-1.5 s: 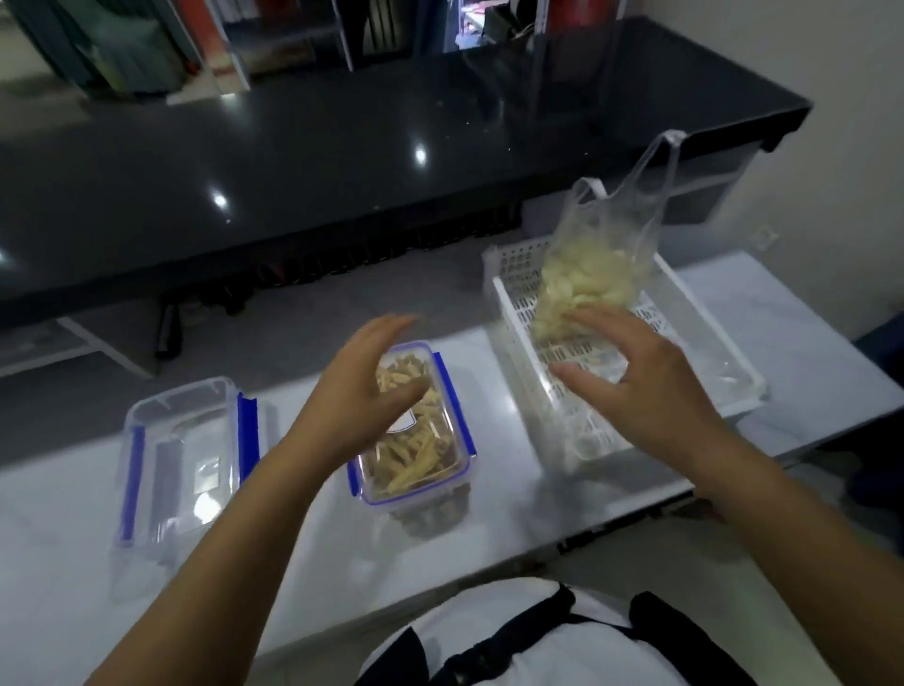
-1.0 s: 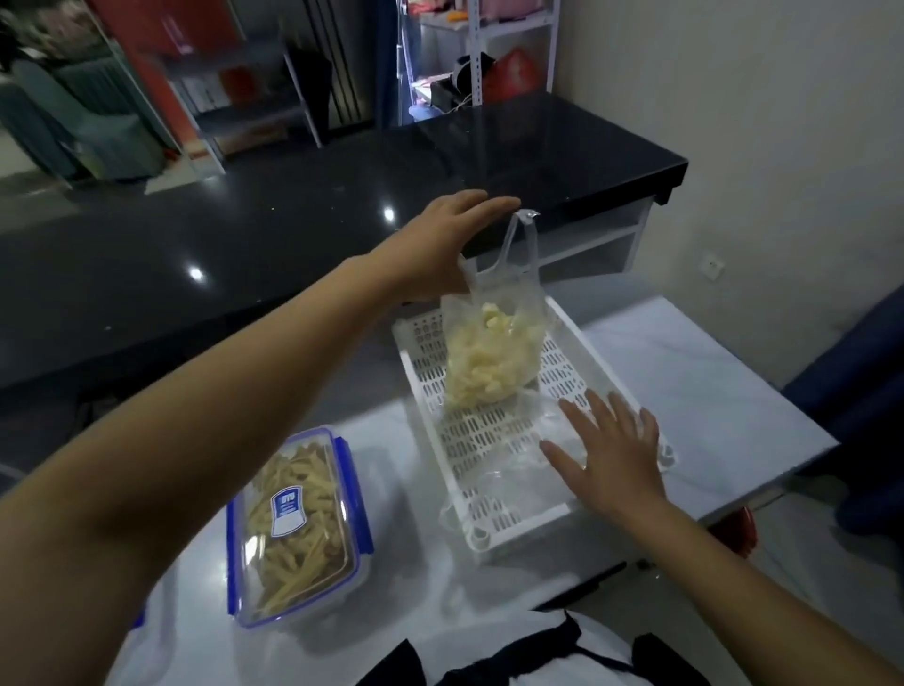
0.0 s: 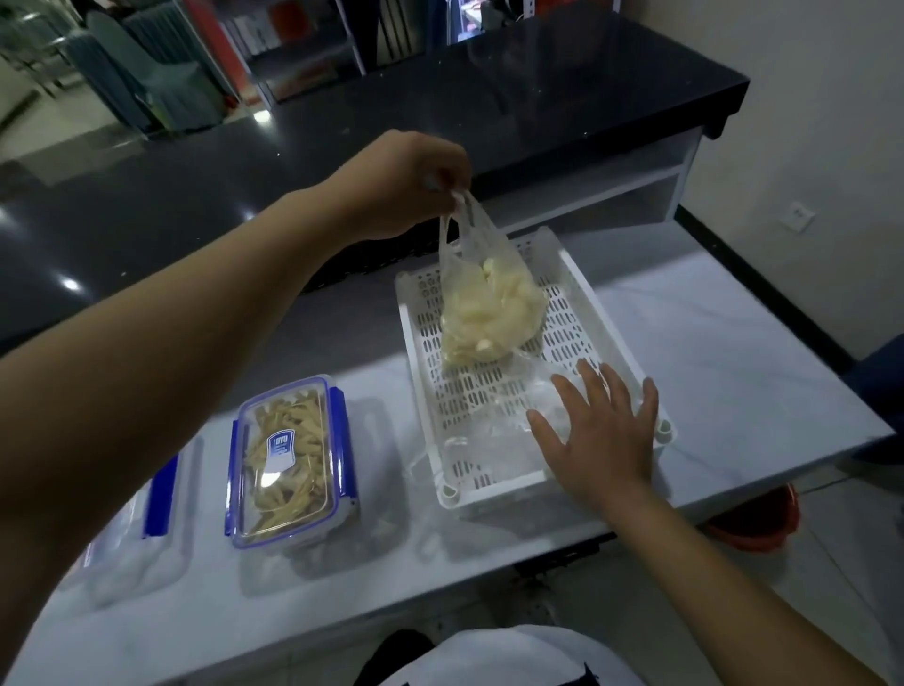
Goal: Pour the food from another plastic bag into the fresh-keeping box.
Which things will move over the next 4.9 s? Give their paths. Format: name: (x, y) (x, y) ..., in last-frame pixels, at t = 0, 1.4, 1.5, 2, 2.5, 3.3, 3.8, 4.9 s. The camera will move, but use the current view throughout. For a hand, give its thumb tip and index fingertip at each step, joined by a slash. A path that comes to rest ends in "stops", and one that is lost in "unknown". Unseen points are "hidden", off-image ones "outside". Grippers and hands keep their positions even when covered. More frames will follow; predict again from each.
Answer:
clear plastic bag with handles: (487, 294) (20, 597) (25, 573) (79, 472) (154, 446) (179, 455) (155, 456) (114, 482)
left hand: (456, 201)/(460, 188) outside outside outside outside (41, 510)/(28, 508) (38, 523)/(43, 515) outside/(0, 470)
right hand: (536, 412)/(557, 381) (38, 635)/(59, 590) (55, 601)/(46, 581) (89, 491)/(113, 447) (128, 451)/(157, 411) (103, 460)/(145, 416) (32, 464)/(86, 408) (25, 496)/(35, 439)

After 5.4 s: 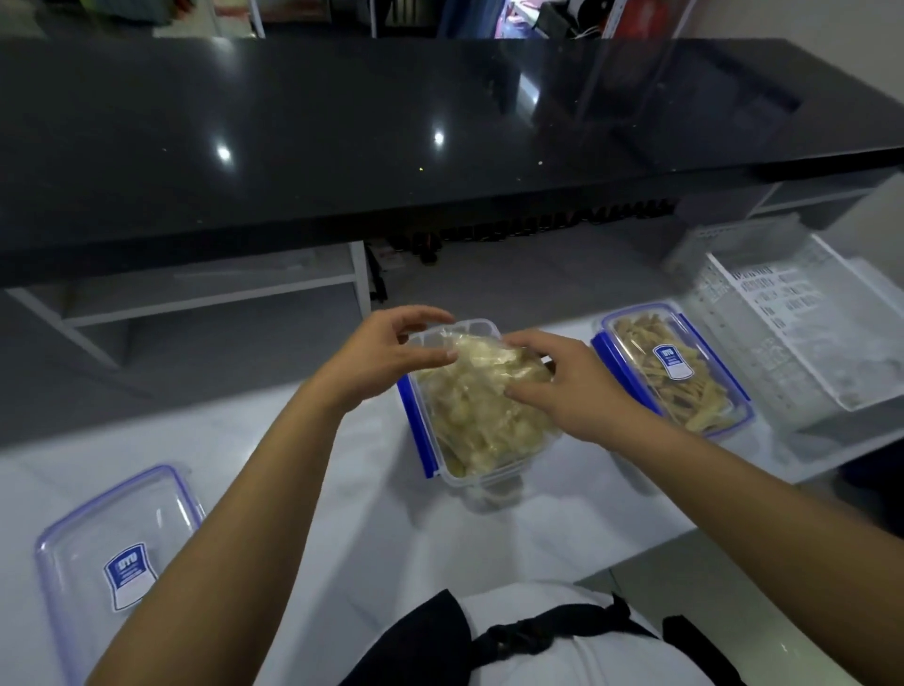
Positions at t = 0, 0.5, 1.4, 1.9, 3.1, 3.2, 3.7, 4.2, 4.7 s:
clear plastic bag with handles: (484, 385) (477, 383) (488, 368) (487, 371) (485, 359) (485, 357) (487, 329) (493, 324) (508, 307)
left hand: (457, 350)/(458, 321) (432, 308)/(438, 298) (433, 294)/(440, 280) (460, 315)/(463, 309) (424, 282)/(430, 277) (440, 310)/(438, 293) (432, 314)/(438, 307) (431, 327)/(440, 321) (439, 306)/(455, 303)
right hand: (504, 386)/(500, 340) (517, 413)/(521, 385) (560, 348)/(573, 326) (558, 376)/(555, 376) (582, 324)/(582, 310) (563, 358)/(569, 319) (548, 360)/(547, 349) (546, 387)/(545, 370) (555, 374)/(549, 381)

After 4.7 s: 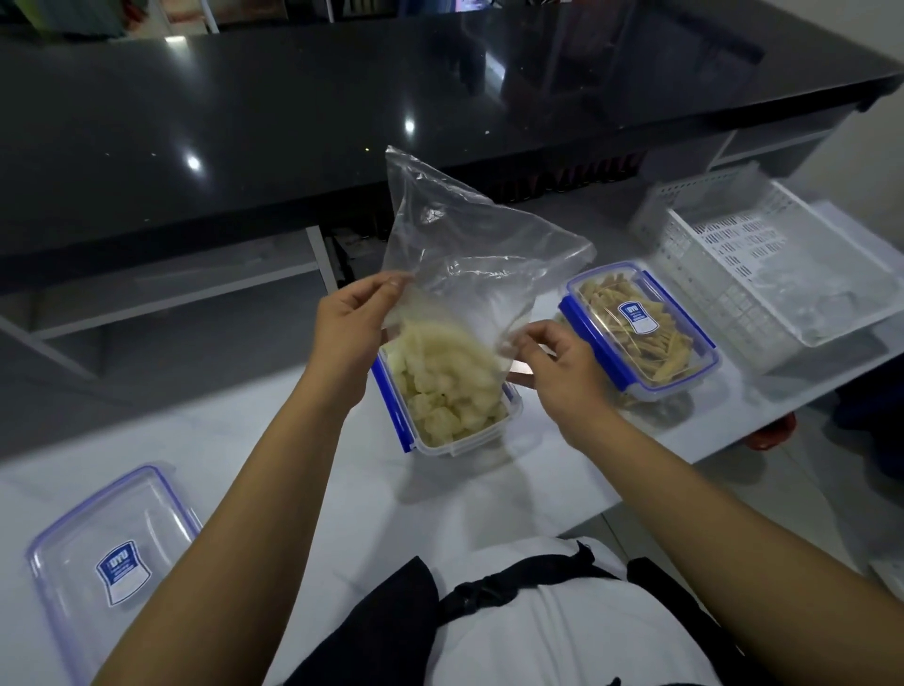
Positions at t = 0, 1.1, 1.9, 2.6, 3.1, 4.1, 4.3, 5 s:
clear plastic bag with handles: (463, 276) (461, 234) (459, 229) (453, 217) (445, 234) (533, 293) (597, 304) (867, 240)
left hand: (394, 281)/(410, 277) (391, 254)/(410, 253) (388, 254)/(408, 253) (380, 245)/(399, 243) (378, 248)/(393, 243) (464, 297)/(451, 230) (547, 304)/(557, 231) (834, 241)/(846, 176)
right hand: (518, 338)/(512, 345) (502, 299)/(497, 296) (522, 286)/(516, 287) (507, 282)/(506, 282) (530, 285)/(524, 287) (603, 297)/(608, 268) (626, 307)/(626, 277) (880, 220)/(879, 188)

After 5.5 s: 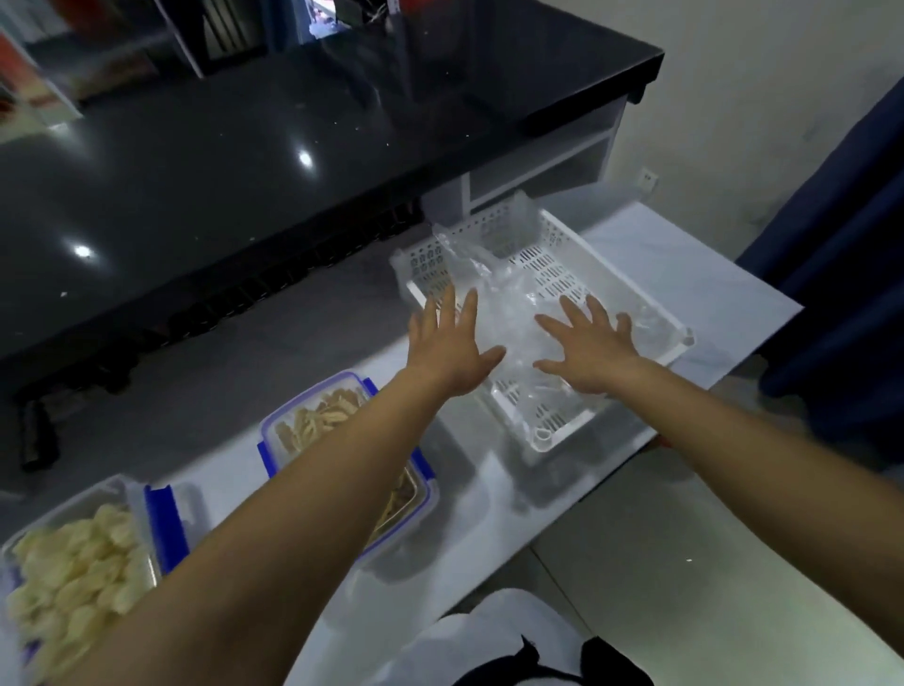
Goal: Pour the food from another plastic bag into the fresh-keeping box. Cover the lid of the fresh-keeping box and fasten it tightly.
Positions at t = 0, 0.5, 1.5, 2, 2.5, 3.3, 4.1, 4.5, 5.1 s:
clear food box with blue latches: (85, 577) (85, 577) (85, 577) (85, 577) (85, 577) (85, 577) (85, 609) (108, 645) (96, 647)
clear box lid with blue rim: outside outside outside outside outside outside (139, 681) outside outside
left hand: (501, 343)/(467, 288) (471, 359)/(441, 300) outside outside outside outside (10, 589)/(23, 539) outside/(33, 638) outside/(25, 639)
right hand: (531, 360)/(538, 311) (501, 333)/(499, 271) outside outside outside outside outside/(113, 592) outside/(100, 629) outside/(95, 618)

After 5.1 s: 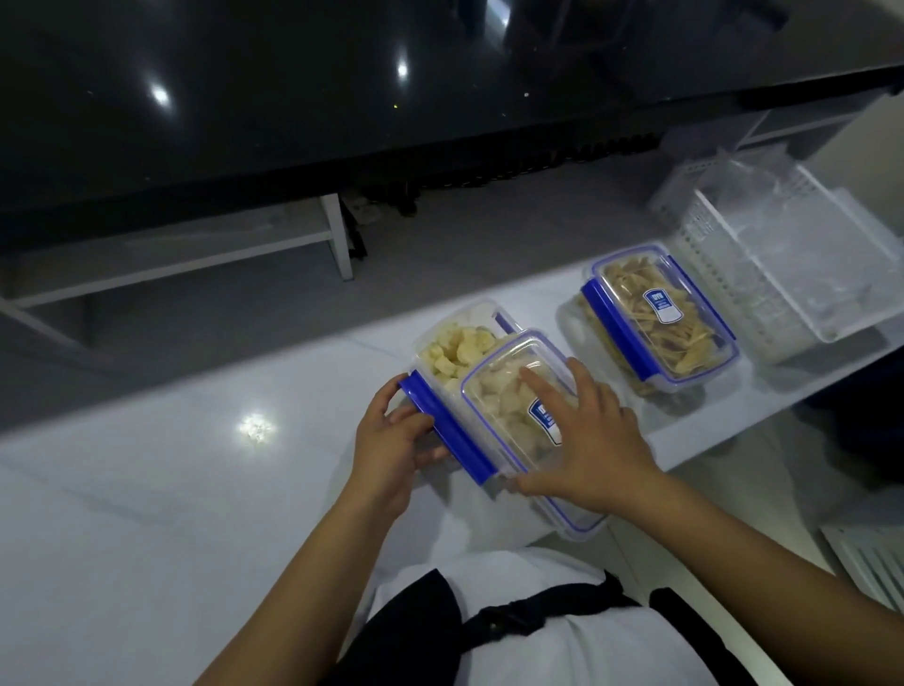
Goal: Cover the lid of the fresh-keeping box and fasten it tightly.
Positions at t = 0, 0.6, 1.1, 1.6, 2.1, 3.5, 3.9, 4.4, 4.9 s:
clear food box with blue latches: (483, 393) (500, 390) (491, 376) stops
clear box lid with blue rim: (542, 429) (510, 381) (498, 366) (494, 360) (496, 359) (490, 365) stops
left hand: (442, 405)/(417, 375) (439, 392)/(417, 368) (434, 382)/(413, 359) (429, 384)/(414, 367) (427, 378)/(412, 365) (446, 367)/(418, 331) (454, 376)/(423, 325) (463, 390)/(423, 327) (463, 389)/(418, 326)
right hand: (504, 482)/(530, 361) (463, 430)/(493, 326) (457, 412)/(484, 316) (453, 410)/(477, 324) (466, 417)/(483, 350) (522, 396)/(496, 354) (518, 428)/(490, 345) (512, 423)/(493, 339) (526, 363)/(527, 350)

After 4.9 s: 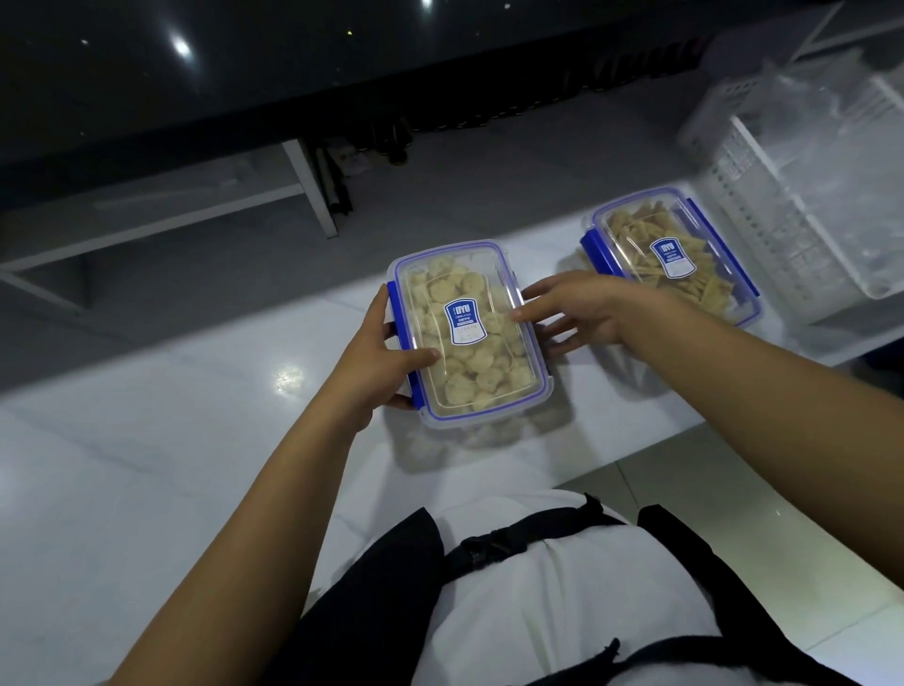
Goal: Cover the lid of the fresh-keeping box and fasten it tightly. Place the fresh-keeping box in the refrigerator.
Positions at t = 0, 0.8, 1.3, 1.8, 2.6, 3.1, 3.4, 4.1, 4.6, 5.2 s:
clear food box with blue latches: (468, 339) (469, 339) (484, 372) (740, 505) outside outside outside outside outside outside
clear box lid with blue rim: (466, 330) (468, 329) (485, 363) (748, 495) outside outside outside outside outside outside
left hand: (437, 350)/(395, 284) (437, 349)/(398, 284) (438, 391)/(434, 355) (667, 503)/(677, 433) outside outside outside outside outside outside
right hand: (508, 324)/(516, 309) (509, 314)/(519, 285) (552, 371)/(555, 349) outside/(867, 547) outside outside outside outside outside outside

